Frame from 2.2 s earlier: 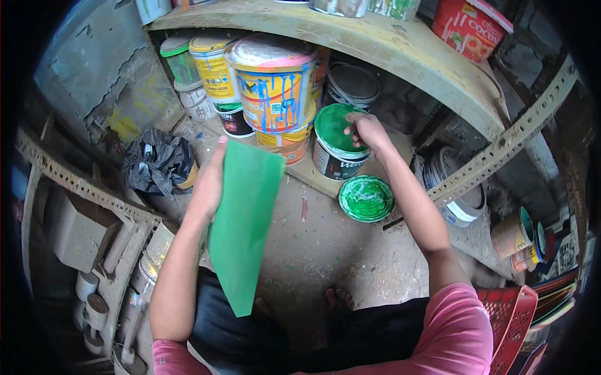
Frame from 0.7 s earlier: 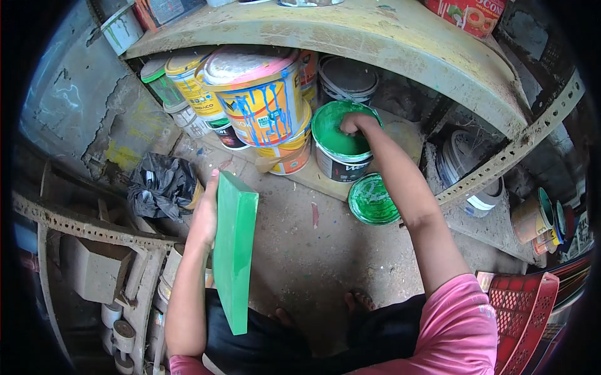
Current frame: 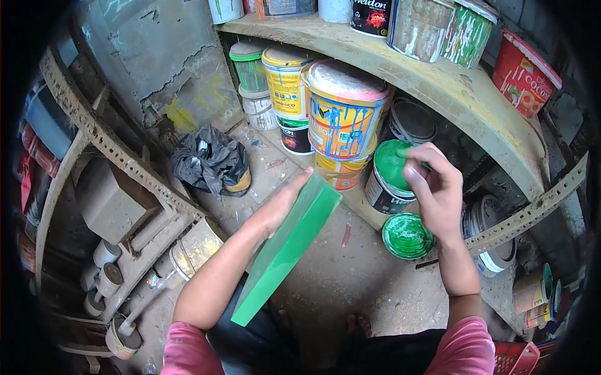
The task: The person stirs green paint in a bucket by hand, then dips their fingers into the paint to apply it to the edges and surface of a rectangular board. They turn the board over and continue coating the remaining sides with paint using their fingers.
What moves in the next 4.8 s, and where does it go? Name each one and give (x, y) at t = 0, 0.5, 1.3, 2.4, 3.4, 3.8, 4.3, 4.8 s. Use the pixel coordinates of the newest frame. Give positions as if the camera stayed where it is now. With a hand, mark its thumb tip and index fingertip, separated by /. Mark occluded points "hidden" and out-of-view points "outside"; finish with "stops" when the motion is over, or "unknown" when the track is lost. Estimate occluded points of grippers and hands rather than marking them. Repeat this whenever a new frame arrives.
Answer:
green rectangular board: (286, 242) (298, 251) (288, 239) (289, 235) (292, 239) (289, 236) (284, 233) (288, 232)
left hand: (309, 165)/(309, 199) (301, 165)/(315, 193) (239, 155)/(264, 185) (241, 153)/(268, 180) (247, 154)/(274, 184) (243, 153)/(271, 181) (243, 151)/(271, 178) (248, 150)/(274, 179)
right hand: (405, 174)/(403, 157) (392, 299)/(383, 260) (336, 322)/(331, 303) (349, 338)/(331, 312) (348, 342)/(319, 305) (368, 343)/(327, 297) (367, 362)/(321, 295) (414, 336)/(381, 263)

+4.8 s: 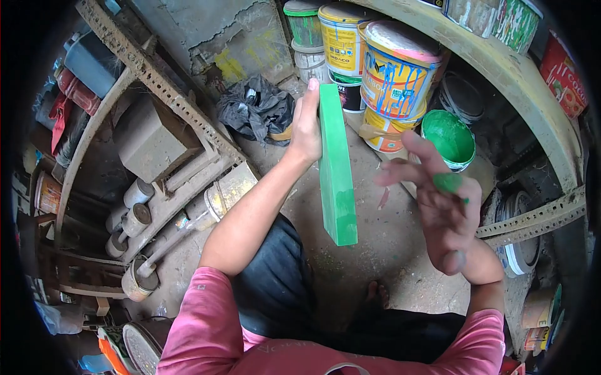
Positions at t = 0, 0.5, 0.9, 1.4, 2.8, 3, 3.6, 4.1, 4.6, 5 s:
right hand: (457, 280)/(441, 176) (401, 308)/(386, 226) (413, 317)/(393, 236) (416, 328)/(387, 262) (396, 284)/(363, 234) (394, 287)/(359, 236) (402, 280)/(359, 222) (414, 290)/(367, 230) (422, 295)/(374, 227) (417, 321)/(377, 254)

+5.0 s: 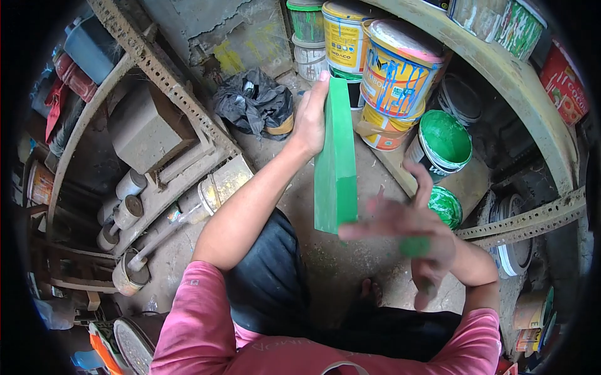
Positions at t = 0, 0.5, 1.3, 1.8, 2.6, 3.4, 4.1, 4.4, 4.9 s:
green rectangular board: (336, 159) (340, 160) (343, 176) (346, 180) (345, 182) (346, 184) (346, 182) (348, 181) (343, 176)
left hand: (320, 72)/(334, 108) (324, 72)/(337, 110) (335, 82)/(358, 119) (341, 84)/(362, 123) (343, 86)/(355, 127) (344, 87)/(352, 130) (343, 86)/(356, 128) (346, 85)/(357, 127) (340, 82)/(354, 122)
right hand: (424, 315)/(387, 246) (442, 280)/(416, 186) (412, 245)/(362, 184) (419, 223)/(364, 166) (408, 237)/(360, 181) (426, 239)/(375, 178) (429, 266)/(371, 209) (424, 248)/(367, 188) (412, 268)/(360, 206)

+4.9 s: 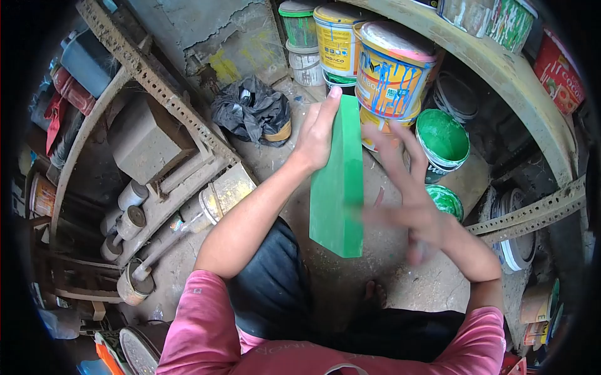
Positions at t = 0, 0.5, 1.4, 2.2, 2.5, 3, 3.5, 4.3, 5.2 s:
green rectangular board: (339, 180) (341, 176) (326, 159) (338, 180) (336, 180) (336, 182) (337, 184) (325, 175) (340, 173)
left hand: (331, 87)/(347, 126) (363, 93)/(353, 121) (341, 79)/(321, 109) (357, 103)/(342, 125) (358, 105)/(339, 129) (356, 105)/(336, 130) (355, 106)/(334, 130) (328, 98)/(315, 115) (332, 107)/(336, 117)
right hand: (407, 269)/(355, 210) (457, 232)/(413, 148) (480, 242)/(460, 174) (372, 117)/(393, 83) (386, 101)/(405, 72) (417, 107)/(422, 104) (403, 120)/(405, 101) (418, 153)/(433, 136) (358, 289)/(368, 283)

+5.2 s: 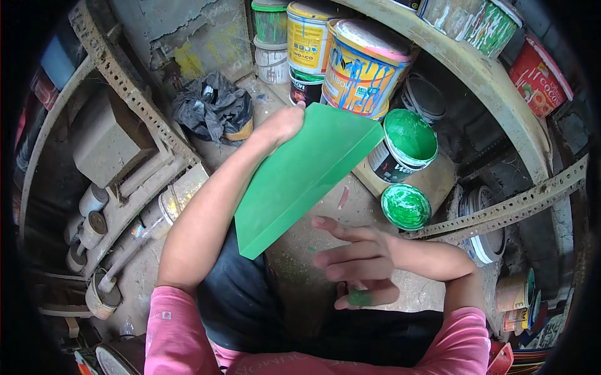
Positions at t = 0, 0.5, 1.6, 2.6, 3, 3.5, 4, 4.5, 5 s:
green rectangular board: (305, 173) (300, 173) (259, 156) (301, 156) (307, 142) (311, 135) (308, 137) stops
left hand: (299, 104)/(303, 115) (303, 107)/(311, 119) (258, 72)/(277, 100) (288, 72)/(304, 108) (295, 77)/(306, 109) (309, 78)/(317, 108) (307, 76)/(315, 105) stops
right hand: (339, 297)/(351, 291) (340, 274)/(352, 271) (414, 139)/(422, 137) (427, 154)/(440, 158) (435, 149)/(441, 149) (418, 154)/(417, 153) (418, 163)/(416, 163) (412, 164)/(410, 165) (411, 165)/(409, 166)

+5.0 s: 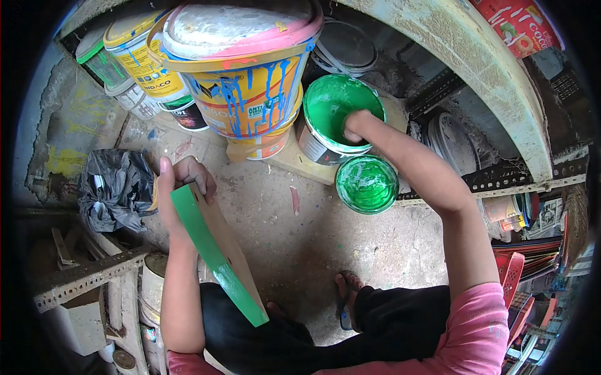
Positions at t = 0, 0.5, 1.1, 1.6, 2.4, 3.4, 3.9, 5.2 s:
green rectangular board: (219, 255) (218, 260) (221, 259) (223, 261) (230, 256) (253, 248) (249, 265) (303, 255)
left hand: (158, 156)/(197, 192) (155, 159)/(197, 195) (158, 158)/(199, 195) (159, 159)/(200, 195) (169, 153)/(210, 189) (176, 159)/(222, 190) (156, 189)/(194, 212) (234, 173)/(281, 154)
right hand: (356, 138)/(353, 137) (350, 139)/(350, 137) (347, 138)/(346, 135) (350, 138)/(347, 135) (343, 106)/(348, 113) (353, 152)/(361, 147) (360, 153)/(365, 143) outside/(376, 356)

